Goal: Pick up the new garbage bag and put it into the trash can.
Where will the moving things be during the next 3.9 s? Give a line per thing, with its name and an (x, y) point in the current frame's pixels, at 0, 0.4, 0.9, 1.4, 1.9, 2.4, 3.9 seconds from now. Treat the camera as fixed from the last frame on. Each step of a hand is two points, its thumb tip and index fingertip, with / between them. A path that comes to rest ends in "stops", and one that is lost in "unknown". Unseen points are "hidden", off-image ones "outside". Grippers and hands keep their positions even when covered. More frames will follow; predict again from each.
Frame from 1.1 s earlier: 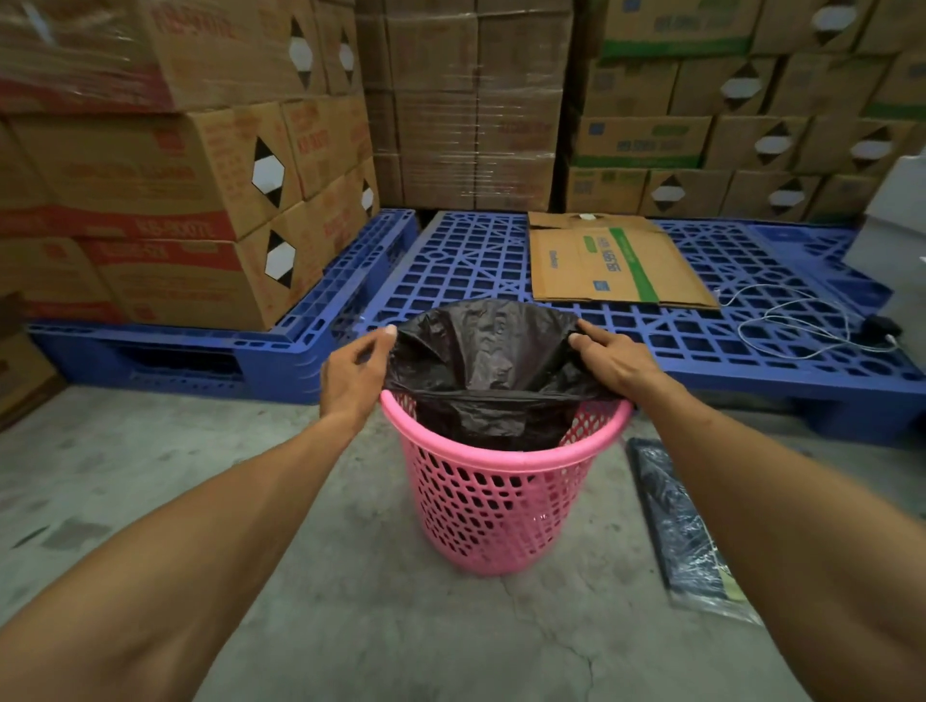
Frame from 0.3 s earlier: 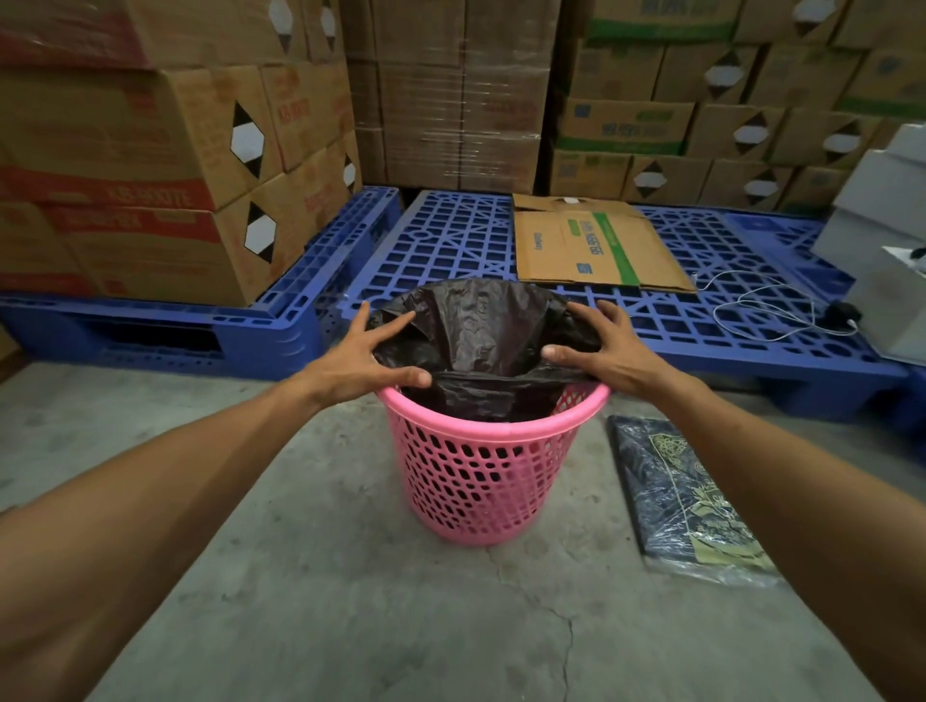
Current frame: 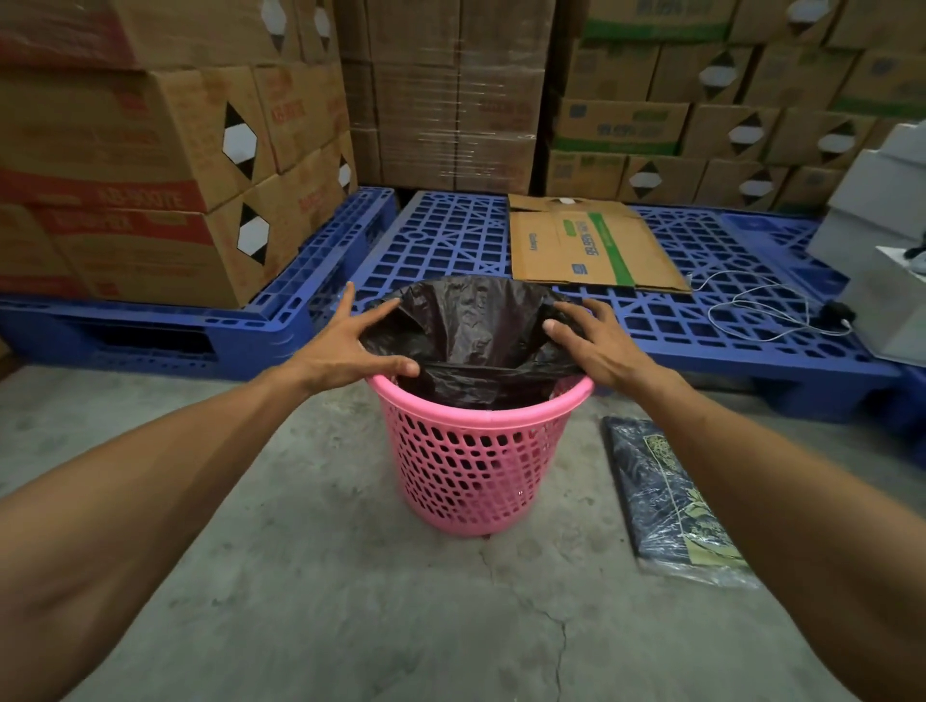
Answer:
left hand: (416, 370)/(401, 303) (410, 343)/(379, 299) (435, 399)/(434, 350) (433, 404)/(390, 372) (429, 393)/(388, 396) (413, 406)/(394, 401) (402, 255)/(382, 251)
right hand: (547, 325)/(556, 307) (574, 314)/(582, 315) (523, 362)/(523, 359) (536, 404)/(533, 369) (533, 413)/(545, 398) (547, 402)/(556, 403) (572, 264)/(580, 269)

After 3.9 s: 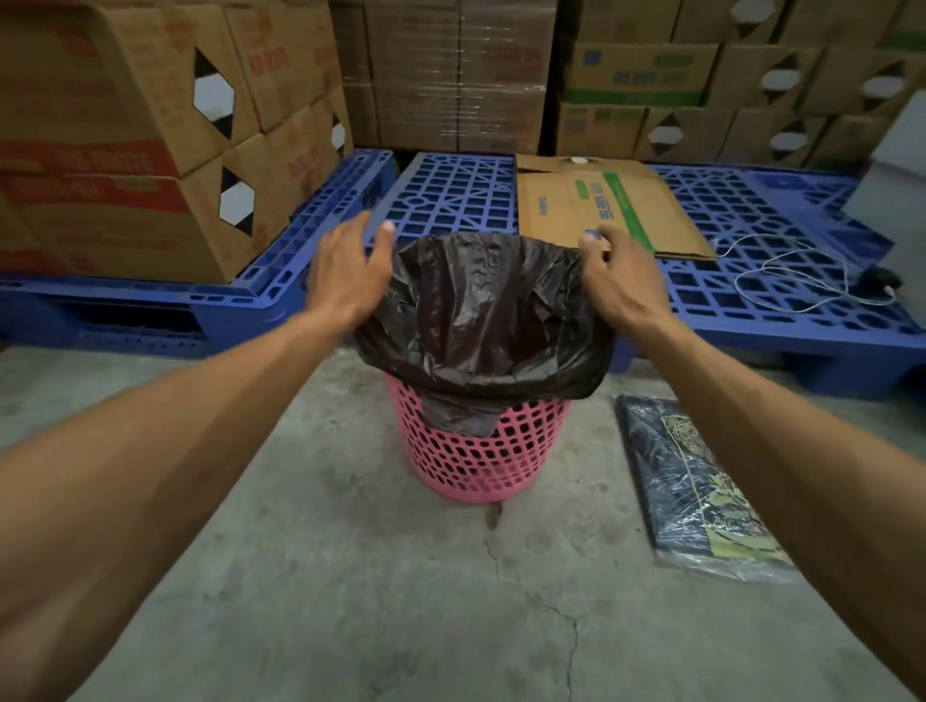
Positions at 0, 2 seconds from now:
black garbage bag: (480, 321) (487, 342)
left hand: (391, 220)/(369, 217) (468, 316)/(464, 279)
right hand: (589, 228)/(598, 233) (530, 328)/(518, 307)

